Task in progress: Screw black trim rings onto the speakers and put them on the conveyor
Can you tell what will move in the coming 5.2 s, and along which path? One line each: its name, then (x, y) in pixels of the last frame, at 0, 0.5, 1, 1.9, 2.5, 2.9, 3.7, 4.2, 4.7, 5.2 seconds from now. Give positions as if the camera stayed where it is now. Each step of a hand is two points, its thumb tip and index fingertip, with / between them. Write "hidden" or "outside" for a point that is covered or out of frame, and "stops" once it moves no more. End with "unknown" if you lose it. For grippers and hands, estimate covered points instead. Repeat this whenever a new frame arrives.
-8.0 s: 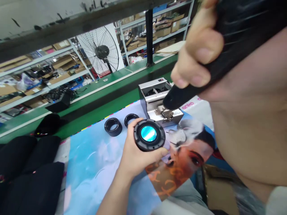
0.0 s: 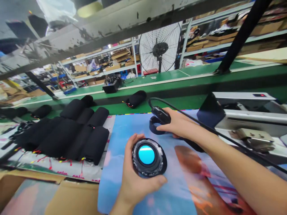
black cylindrical speaker with blue cone: (148, 158) (156, 156) (157, 158) (159, 162) (175, 162) (178, 165) (179, 169) (180, 183) stops
black electric screwdriver: (179, 128) (175, 131) (187, 143) (191, 163) (199, 162) stops
left hand: (166, 181)/(134, 137) (170, 185)/(144, 134) (175, 186)/(147, 139) (177, 192)/(145, 141) (187, 183)/(151, 144) (192, 188)/(155, 147) (194, 195)/(154, 150) (192, 209)/(154, 162) (193, 210)/(156, 160) unknown
right hand: (157, 128)/(159, 114) (155, 128)/(159, 116) (161, 132)/(165, 122) (173, 157)/(172, 148) (187, 160)/(176, 148) (188, 164)/(176, 147) (189, 168)/(178, 154) (185, 164)/(174, 155) (189, 167)/(177, 157) (187, 167)/(176, 156)

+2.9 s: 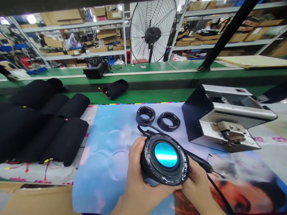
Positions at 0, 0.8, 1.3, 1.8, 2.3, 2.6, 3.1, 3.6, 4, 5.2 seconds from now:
black cylindrical speaker with blue cone: (165, 160) (165, 165) (168, 182) (169, 185) (168, 182) (168, 182) (165, 178) (163, 172) (163, 171) (166, 165)
left hand: (176, 182)/(142, 142) (178, 190)/(142, 147) (178, 208)/(141, 164) (177, 208)/(142, 159) unknown
right hand: (174, 157)/(164, 141) (174, 161)/(166, 148) (172, 159)/(162, 150) (175, 161)/(166, 153) (173, 161)/(164, 151) (172, 160)/(162, 151) (170, 161)/(163, 150) (170, 159)/(163, 148) (189, 157)/(172, 148) (189, 153)/(163, 138)

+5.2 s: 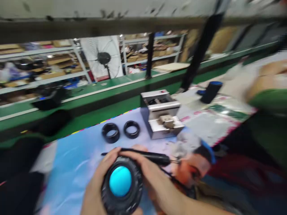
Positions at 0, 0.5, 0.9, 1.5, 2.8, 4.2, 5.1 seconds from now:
black cylindrical speaker with blue cone: (122, 185) (122, 184) (124, 182) (123, 188) hidden (95, 197) (89, 206)
left hand: (134, 184)/(117, 154) (138, 206)/(110, 160) (131, 206)/(109, 162) (90, 196)/(101, 163) unknown
right hand: (136, 161)/(119, 155) (138, 176)/(126, 156) (138, 182)/(131, 155) (123, 213)/(129, 159) (134, 176)/(125, 148) outside/(57, 179) outside/(74, 176)

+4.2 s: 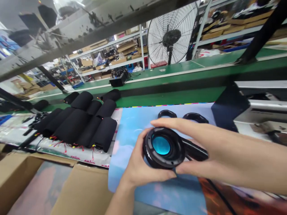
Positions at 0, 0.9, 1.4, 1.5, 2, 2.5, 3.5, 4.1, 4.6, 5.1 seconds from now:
left hand: (178, 177)/(153, 129) (178, 192)/(139, 133) (185, 184)/(151, 130) (183, 179)/(152, 131) (176, 169)/(155, 130) (183, 171)/(153, 131) (178, 163)/(157, 137) (174, 184)/(152, 124) (183, 192)/(154, 130) (193, 184)/(153, 134)
right hand: (172, 163)/(151, 121) (167, 163)/(155, 126) (167, 162)/(162, 122) (168, 163)/(165, 124) (167, 161)/(166, 125) (170, 168)/(158, 126) (164, 164)/(163, 128) (166, 162)/(156, 125) (179, 166)/(175, 117) (176, 166)/(171, 122)

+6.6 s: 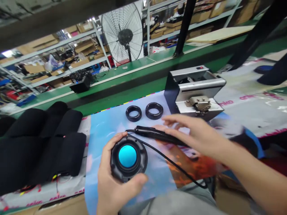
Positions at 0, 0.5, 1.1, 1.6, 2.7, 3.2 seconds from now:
black cylindrical speaker with blue cone: (128, 158) (134, 151) (178, 126) stops
black electric screwdriver: (166, 137) outside hidden outside (286, 1) outside
black trim ring: (129, 158) (131, 152) (178, 126) stops
left hand: (146, 171)/(120, 135) (144, 152)/(123, 133) (198, 130)/(169, 109) (202, 131)/(168, 109) (202, 133)/(169, 109) (200, 136)/(169, 109)
right hand: (162, 132)/(154, 122) (259, 110)/(247, 90) unknown

